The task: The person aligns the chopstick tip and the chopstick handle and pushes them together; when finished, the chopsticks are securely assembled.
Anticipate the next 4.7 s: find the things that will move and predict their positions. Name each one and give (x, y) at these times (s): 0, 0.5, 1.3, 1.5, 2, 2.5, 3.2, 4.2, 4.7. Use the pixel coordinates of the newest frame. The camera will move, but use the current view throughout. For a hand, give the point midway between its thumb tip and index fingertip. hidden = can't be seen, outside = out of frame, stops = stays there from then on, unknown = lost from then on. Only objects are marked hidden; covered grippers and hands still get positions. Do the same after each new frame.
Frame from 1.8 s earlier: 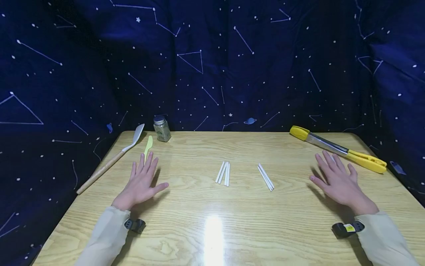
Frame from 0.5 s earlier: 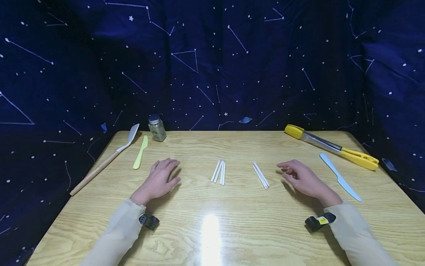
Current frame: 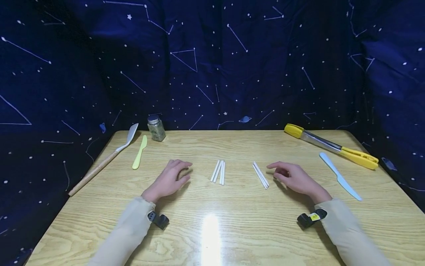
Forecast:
white chopstick handle: (215, 170) (215, 170) (215, 170) (215, 170) (213, 168) (212, 169) (212, 164) (229, 173) (229, 174)
white chopstick tip: (262, 174) (262, 174) (262, 175) (261, 175) (262, 179) (261, 179) (262, 172) (257, 169) (253, 171)
left hand: (196, 171) (208, 171) (215, 175) (216, 177) (212, 174) (212, 175) (210, 169) (224, 177) (225, 179)
right hand: (275, 172) (269, 171) (265, 175) (265, 176) (266, 175) (266, 175) (266, 171) (261, 170) (256, 172)

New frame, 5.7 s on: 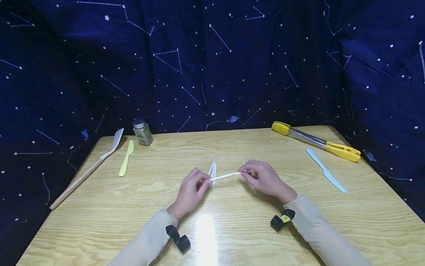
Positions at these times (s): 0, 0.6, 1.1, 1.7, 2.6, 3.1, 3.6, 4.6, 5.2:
white chopstick handle: (219, 177) (219, 179) (217, 180) (218, 194) (212, 196) (205, 188) (193, 184) (167, 176) (162, 177)
white chopstick tip: (240, 173) (240, 174) (239, 174) (235, 182) (223, 163) (210, 156) (196, 154) (168, 152) (166, 155)
left hand: (215, 180) (216, 181) (216, 182) (224, 191) (222, 186) (212, 180) (201, 174) (175, 167) (171, 169)
right hand: (245, 173) (244, 174) (243, 175) (239, 180) (250, 163) (253, 169) (253, 174) stops

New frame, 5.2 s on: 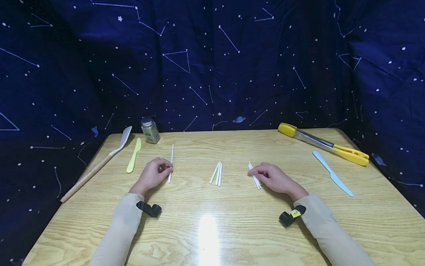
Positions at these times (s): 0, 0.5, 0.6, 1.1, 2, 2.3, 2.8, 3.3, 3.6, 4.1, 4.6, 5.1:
white chopstick tip: (256, 176) (256, 176) (256, 176) (256, 177) (253, 180) (252, 180) (253, 180) (253, 180) (254, 179) (253, 178) (254, 169) (252, 166)
left hand: (177, 168) (179, 166) (179, 166) (196, 173) (215, 180) (214, 180) (212, 180) (211, 179) (210, 177) (209, 175) (211, 174) (214, 175)

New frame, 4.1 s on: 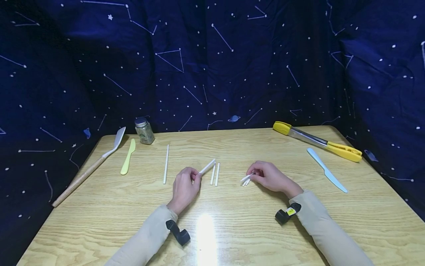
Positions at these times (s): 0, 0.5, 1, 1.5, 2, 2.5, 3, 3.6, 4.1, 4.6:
white chopstick handle: (206, 168) (211, 166) (214, 168) (218, 172) (220, 173) (219, 173) (219, 173) (219, 174) (219, 175) (221, 179)
white chopstick tip: (248, 177) (250, 168) (247, 165) (245, 165) (244, 166) (244, 167) (244, 166) (243, 168) stops
left hand: (204, 175) (206, 174) (209, 175) (212, 177) (213, 178) (213, 178) (213, 178) (214, 178) (214, 179) (216, 183)
right hand: (253, 176) (254, 169) (252, 165) (250, 165) (249, 167) stops

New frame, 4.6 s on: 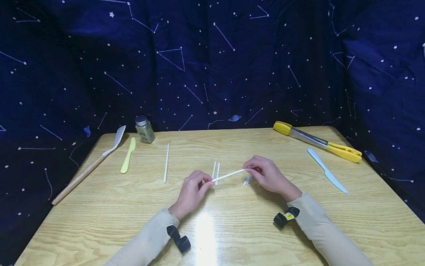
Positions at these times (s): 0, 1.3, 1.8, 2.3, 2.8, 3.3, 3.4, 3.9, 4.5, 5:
white chopstick handle: (221, 178) (224, 193) (223, 204) (221, 206) (219, 200) (211, 189) (209, 185) (195, 174) (184, 168) (177, 170)
white chopstick tip: (243, 170) (242, 179) (239, 185) (238, 182) (231, 169) (217, 158) (214, 155) (193, 146) (184, 142) (174, 149)
left hand: (217, 183) (225, 195) (231, 200) (232, 198) (228, 192) (218, 182) (216, 179) (201, 171) (191, 168) (186, 170)
right hand: (249, 169) (246, 177) (243, 184) (242, 176) (251, 158) (252, 170) stops

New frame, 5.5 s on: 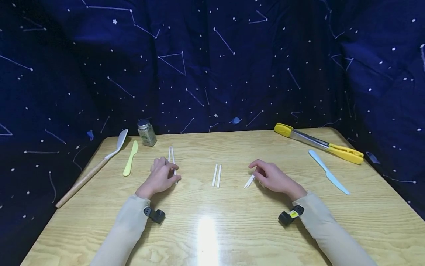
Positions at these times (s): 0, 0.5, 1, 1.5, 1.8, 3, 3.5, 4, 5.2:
left hand: (184, 172) (179, 171) (179, 170) (198, 172) (204, 175) (215, 184) (212, 184) (208, 182) (216, 184)
right hand: (256, 171) (257, 174) (257, 177) (254, 178) (254, 179) (254, 178) (256, 178) (255, 180) (255, 175)

